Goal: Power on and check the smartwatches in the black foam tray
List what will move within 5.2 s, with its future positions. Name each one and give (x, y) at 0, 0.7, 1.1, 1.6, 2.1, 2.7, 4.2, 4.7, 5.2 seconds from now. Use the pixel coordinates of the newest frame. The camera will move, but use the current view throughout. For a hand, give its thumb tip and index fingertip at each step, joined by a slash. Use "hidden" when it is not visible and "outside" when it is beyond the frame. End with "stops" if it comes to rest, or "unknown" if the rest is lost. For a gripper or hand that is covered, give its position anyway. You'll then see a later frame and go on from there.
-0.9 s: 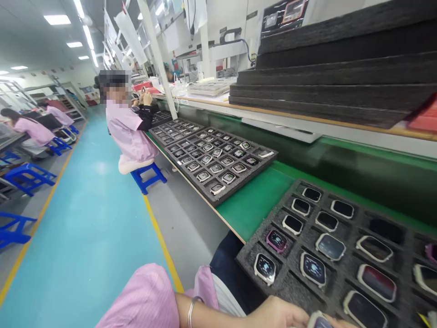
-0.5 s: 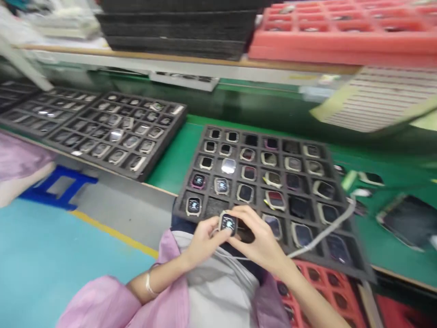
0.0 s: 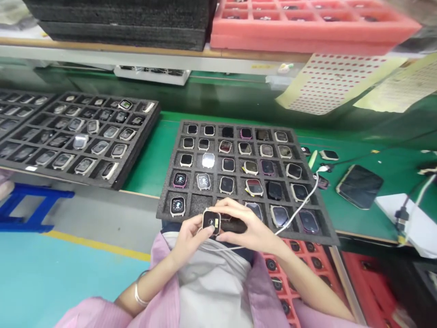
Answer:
silver smartwatch: (212, 222) (210, 221) (209, 221) (221, 235) (213, 229) (217, 223) hidden (225, 216) (221, 219)
left hand: (215, 226)/(217, 223) (212, 225)/(213, 228) (212, 225)/(214, 225) (332, 250)/(304, 213) (229, 236)/(227, 224) (221, 234)/(219, 226) (216, 221)/(214, 211) (231, 224)/(232, 216) (227, 222)/(230, 216)
right hand: (216, 233)/(208, 212) (214, 238)/(206, 207) (213, 237)/(206, 209) (211, 245)/(213, 220) (211, 240)/(211, 223) (219, 237)/(218, 214) unknown

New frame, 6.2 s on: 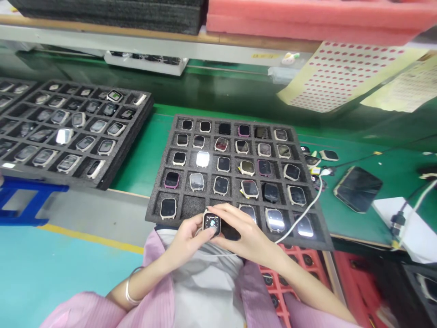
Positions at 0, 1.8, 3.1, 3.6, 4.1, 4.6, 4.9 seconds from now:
silver smartwatch: (212, 223) (227, 213) stops
silver smartwatch: (247, 214) (235, 216) (253, 221) (251, 219) (250, 217) stops
silver smartwatch: (275, 220) (275, 220) hidden hidden (267, 220) (266, 231) (267, 232)
black charging dock with white cable: hidden hidden (233, 226) (243, 223) (253, 220) hidden hidden
left hand: (217, 226)/(220, 223) (241, 228)/(242, 224) (248, 243)/(243, 230) unknown
right hand: (213, 235)/(206, 211) (239, 227)/(233, 209) (254, 228)/(248, 208) unknown

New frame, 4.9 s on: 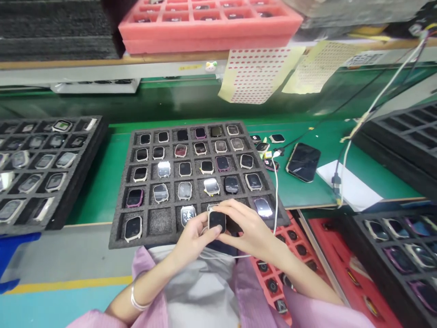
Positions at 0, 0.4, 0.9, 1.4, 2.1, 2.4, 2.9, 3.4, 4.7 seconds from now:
silver smartwatch: (217, 221) (217, 222) (222, 223) (217, 223) (218, 234) (217, 227) (237, 212) hidden (236, 207)
purple smartwatch: (263, 207) (263, 207) (263, 207) (263, 207) (263, 207) (263, 207) (264, 208) (266, 208) (238, 223)
black charging dock with white cable: hidden hidden hidden hidden hidden hidden (218, 223) (235, 216) hidden
left hand: (224, 225)/(226, 218) (222, 225)/(225, 219) (229, 234)/(230, 223) (223, 227)/(226, 224) (223, 239)/(226, 243) (224, 230)/(228, 228) (233, 236)/(231, 224) (254, 233)/(250, 221) (245, 228)/(247, 219)
right hand: (217, 230)/(212, 212) (216, 230)/(212, 210) (222, 232)/(216, 211) (218, 235)/(211, 211) (225, 241)/(214, 222) (223, 241)/(211, 214) (243, 219)/(237, 199) (264, 218)/(260, 203) (241, 232)/(235, 213)

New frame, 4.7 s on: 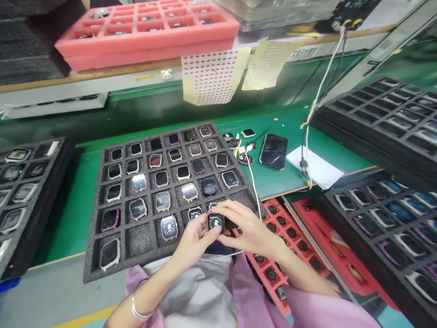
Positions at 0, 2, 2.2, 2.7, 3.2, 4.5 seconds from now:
silver smartwatch: (109, 253) (109, 253) (102, 254) (125, 241) (147, 222) (155, 230)
purple smartwatch: (216, 222) (234, 200) stops
left hand: (221, 227)/(224, 217) outside (58, 285)/(79, 270) (106, 249)/(111, 247) (128, 229)/(137, 208) (151, 235)/(148, 219)
right hand: (219, 231)/(210, 213) (156, 233)/(155, 224) (157, 226)/(159, 216) (156, 230)/(158, 228) (158, 226)/(165, 218) (162, 229)/(155, 216)

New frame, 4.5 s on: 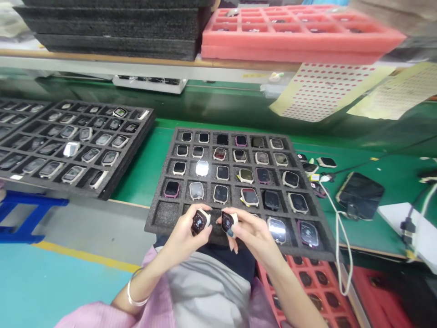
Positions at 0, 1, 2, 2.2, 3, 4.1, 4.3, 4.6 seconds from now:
left hand: (210, 226)/(210, 210) (209, 226)/(209, 208) (210, 225)/(208, 208) (212, 224)/(207, 197) (206, 221)/(210, 206) (213, 229)/(214, 213) stops
right hand: (231, 227)/(223, 210) (230, 227)/(221, 208) (231, 228)/(220, 209) (238, 222)/(227, 200) (233, 220)/(227, 199) (230, 226)/(222, 207) stops

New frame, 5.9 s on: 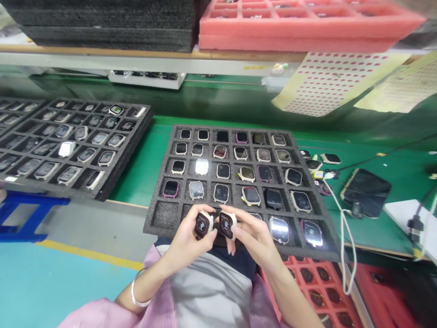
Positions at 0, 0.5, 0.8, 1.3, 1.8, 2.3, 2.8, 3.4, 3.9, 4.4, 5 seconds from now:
left hand: (216, 232)/(212, 211) (201, 221)/(206, 202) (202, 220)/(207, 202) (210, 229)/(206, 212) (213, 226)/(211, 210) (213, 230)/(212, 213) (212, 230)/(211, 213) (212, 230)/(211, 214) (212, 230)/(211, 213) (213, 227)/(210, 204) (205, 221)/(210, 204)
right hand: (232, 227)/(222, 205) (236, 217)/(227, 198) (235, 218)/(227, 198) (233, 225)/(228, 199) (229, 231)/(225, 208) (229, 231)/(223, 212) (228, 233)/(223, 213) (228, 232)/(222, 211) (229, 233)/(222, 211) (233, 226)/(225, 204) (234, 220)/(229, 198)

